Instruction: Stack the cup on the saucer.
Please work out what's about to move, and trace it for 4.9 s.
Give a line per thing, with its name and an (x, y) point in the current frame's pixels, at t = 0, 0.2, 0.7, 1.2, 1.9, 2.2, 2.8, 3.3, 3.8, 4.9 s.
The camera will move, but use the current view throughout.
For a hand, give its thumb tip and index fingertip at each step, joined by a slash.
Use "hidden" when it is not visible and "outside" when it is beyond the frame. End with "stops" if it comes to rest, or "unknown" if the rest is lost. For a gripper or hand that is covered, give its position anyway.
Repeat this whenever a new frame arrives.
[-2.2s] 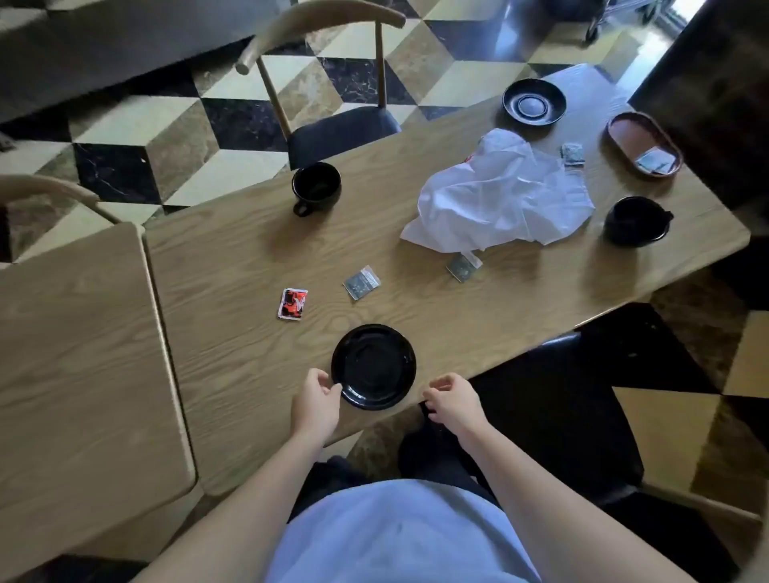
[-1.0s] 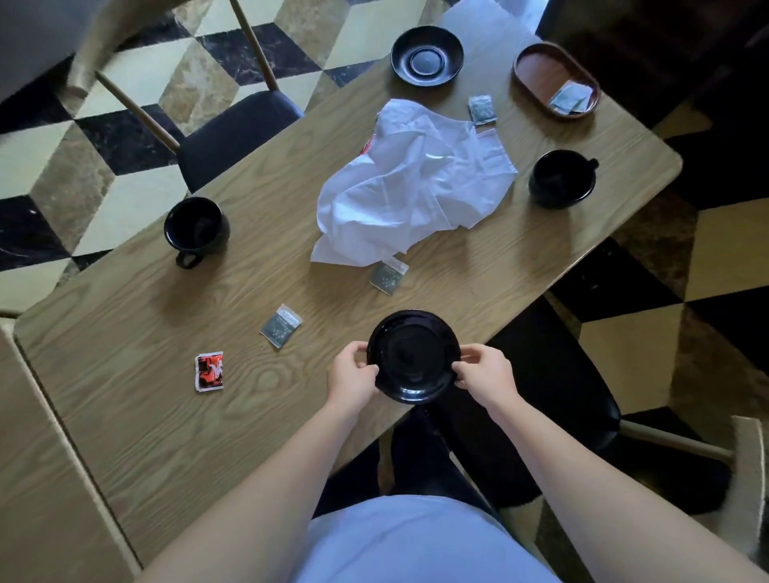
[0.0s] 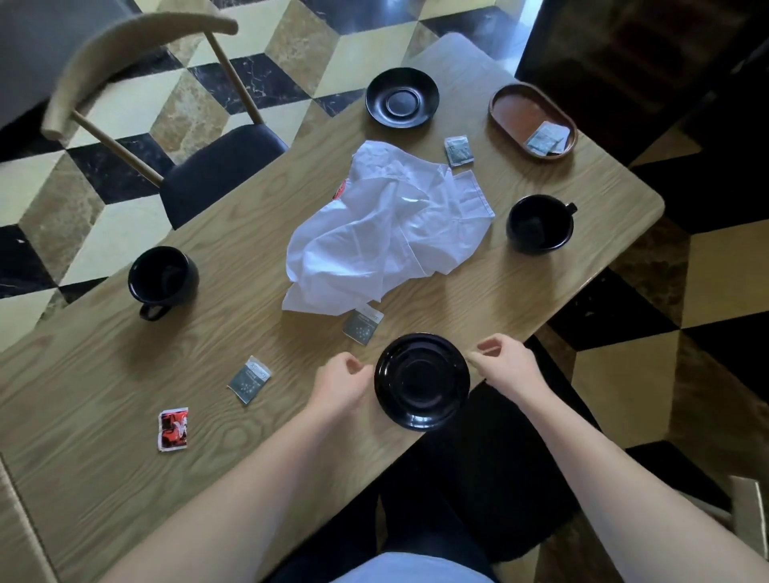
satin black saucer: (401, 99) (401, 99) (401, 99) (372, 96) (271, 176) stops
black cup with handle: (540, 225) (540, 225) (540, 225) (540, 225) (540, 225) (540, 225) (540, 225) (533, 226) (530, 238) (421, 385)
left hand: (368, 367)/(365, 368) (335, 265)/(337, 270) (364, 121)/(359, 127) (349, 128)/(351, 130) (259, 215)/(257, 212) (260, 216)/(258, 216) (436, 255)/(437, 253) (527, 220)/(514, 205) (505, 241)/(527, 215) (394, 409)/(405, 379)
right hand: (467, 357)/(474, 350) (455, 256)/(455, 254) (419, 122)/(422, 130) (397, 126)/(401, 118) (304, 192)/(312, 188) (304, 193)/(312, 189) (462, 262)/(461, 261) (567, 245)/(564, 252) (553, 243)/(544, 240) (444, 401)/(438, 403)

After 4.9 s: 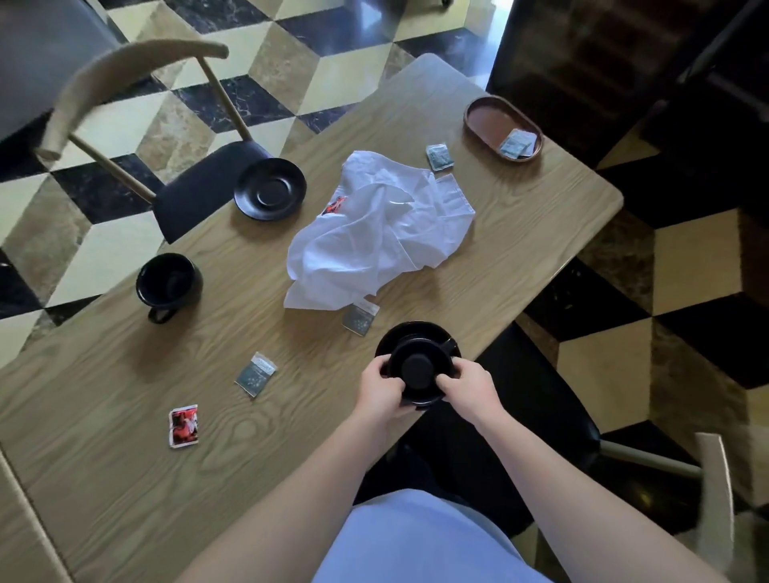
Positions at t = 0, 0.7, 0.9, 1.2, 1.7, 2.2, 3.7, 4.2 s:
black cup with handle: (168, 282) (168, 282) (168, 282) (168, 282) (168, 282) (168, 282) (263, 170) (259, 177)
left hand: (397, 391)/(405, 363) (402, 378)/(401, 358) (402, 376)/(398, 366) (389, 360)/(390, 367) (247, 339)/(248, 338) (157, 299)/(157, 323) (253, 180)/(246, 181) (247, 187)/(238, 193)
right hand: (442, 380)/(437, 383) (441, 371)/(437, 367) (441, 370)/(440, 364) (444, 357)/(453, 358) (306, 312)/(307, 312) (202, 273)/(215, 276) (284, 179)/(285, 174) (278, 188)/(282, 182)

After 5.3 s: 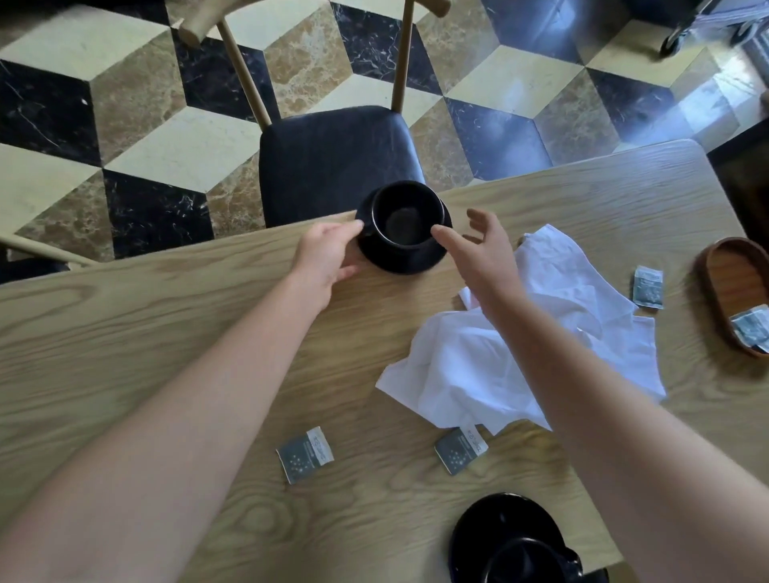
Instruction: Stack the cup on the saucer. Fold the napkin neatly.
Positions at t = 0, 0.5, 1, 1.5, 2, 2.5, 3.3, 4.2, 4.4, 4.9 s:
white cloth napkin: (469, 370) (469, 370) (491, 372) (545, 454) hidden hidden outside hidden outside (123, 573)
left hand: (361, 226)/(353, 230) (418, 359)/(409, 345) (425, 335)/(431, 341) (464, 392)/(467, 401) unknown
right hand: (435, 228)/(465, 213) (513, 369)/(533, 351) (537, 326)/(529, 301) (687, 374)/(673, 378) outside unknown

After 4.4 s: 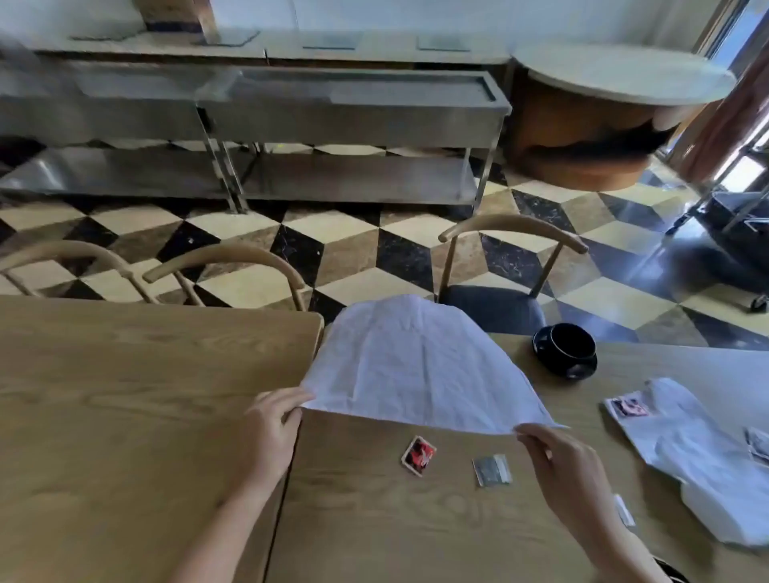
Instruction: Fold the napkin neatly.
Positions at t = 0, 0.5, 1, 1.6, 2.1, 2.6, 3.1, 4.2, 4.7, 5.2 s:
white cloth napkin: (421, 367) (402, 476) (410, 440) (409, 424) (408, 426) stops
left hand: (293, 413)/(313, 396) (283, 576)/(294, 579) (308, 424)/(309, 432) (325, 379)/(319, 387) (315, 440)/(307, 448) (306, 465)/(304, 474) (308, 470)/(306, 472) (340, 439)/(338, 410) (447, 471)/(451, 481) (474, 464)/(482, 482)
right hand: (524, 444)/(515, 436) outside (518, 445)/(513, 441) (487, 384)/(488, 392) (490, 423)/(494, 429) (499, 451)/(500, 457) (504, 463)/(509, 470) (450, 444)/(461, 417) (465, 396)/(463, 377) (466, 404)/(473, 396)

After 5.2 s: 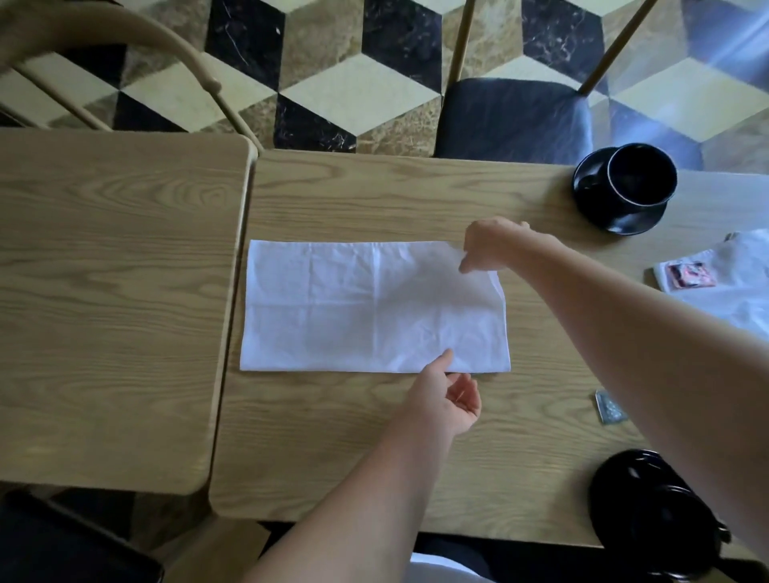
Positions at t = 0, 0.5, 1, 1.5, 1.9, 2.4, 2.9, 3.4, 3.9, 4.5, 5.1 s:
white cloth napkin: (375, 307) (352, 289) (392, 364) (358, 146) (356, 185) (374, 358) (374, 310) (381, 290) (380, 284) stops
left hand: (460, 351)/(468, 372) (398, 366)/(411, 349) (237, 349)/(218, 305) outside (206, 201)/(211, 176) (307, 474)/(311, 473) (305, 299)/(303, 309) (327, 232)/(326, 241) (322, 223)/(316, 231) (362, 289)/(364, 256) (367, 297)/(370, 259)
right hand: (461, 269)/(474, 257) (450, 213)/(453, 216) (517, 364)/(517, 384) outside (495, 232)/(495, 250) (435, 487)/(453, 490) (440, 310)/(434, 309) (445, 241)/(445, 247) (434, 235)/(438, 235) (380, 288)/(379, 259) (381, 304)/(379, 268)

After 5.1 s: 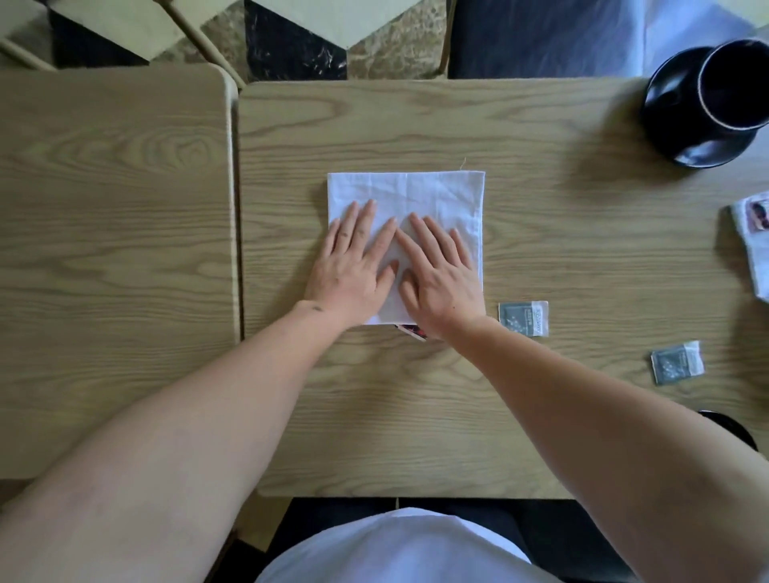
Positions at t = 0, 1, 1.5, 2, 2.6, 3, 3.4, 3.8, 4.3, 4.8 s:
white cloth napkin: (406, 245) (408, 271) (410, 325) (409, 307) (409, 295) (405, 296) (407, 295) (406, 298) (402, 308) (412, 357)
left hand: (390, 266)/(390, 220) (333, 317)/(322, 307) (339, 385)/(341, 359) (337, 289)/(337, 301) (339, 267)/(328, 280) (368, 289)/(362, 307) (375, 306)/(382, 318) (333, 291)/(326, 303) (448, 353)/(447, 370) (425, 372)/(435, 355)
right hand: (407, 275)/(402, 232) (483, 322)/(491, 324) (488, 364)/(485, 348) (475, 290)/(482, 308) (472, 266)/(482, 281) (435, 287)/(434, 299) (435, 311)/(423, 317) (476, 281)/(472, 279) (443, 289)/(443, 283) (441, 350)/(467, 351)

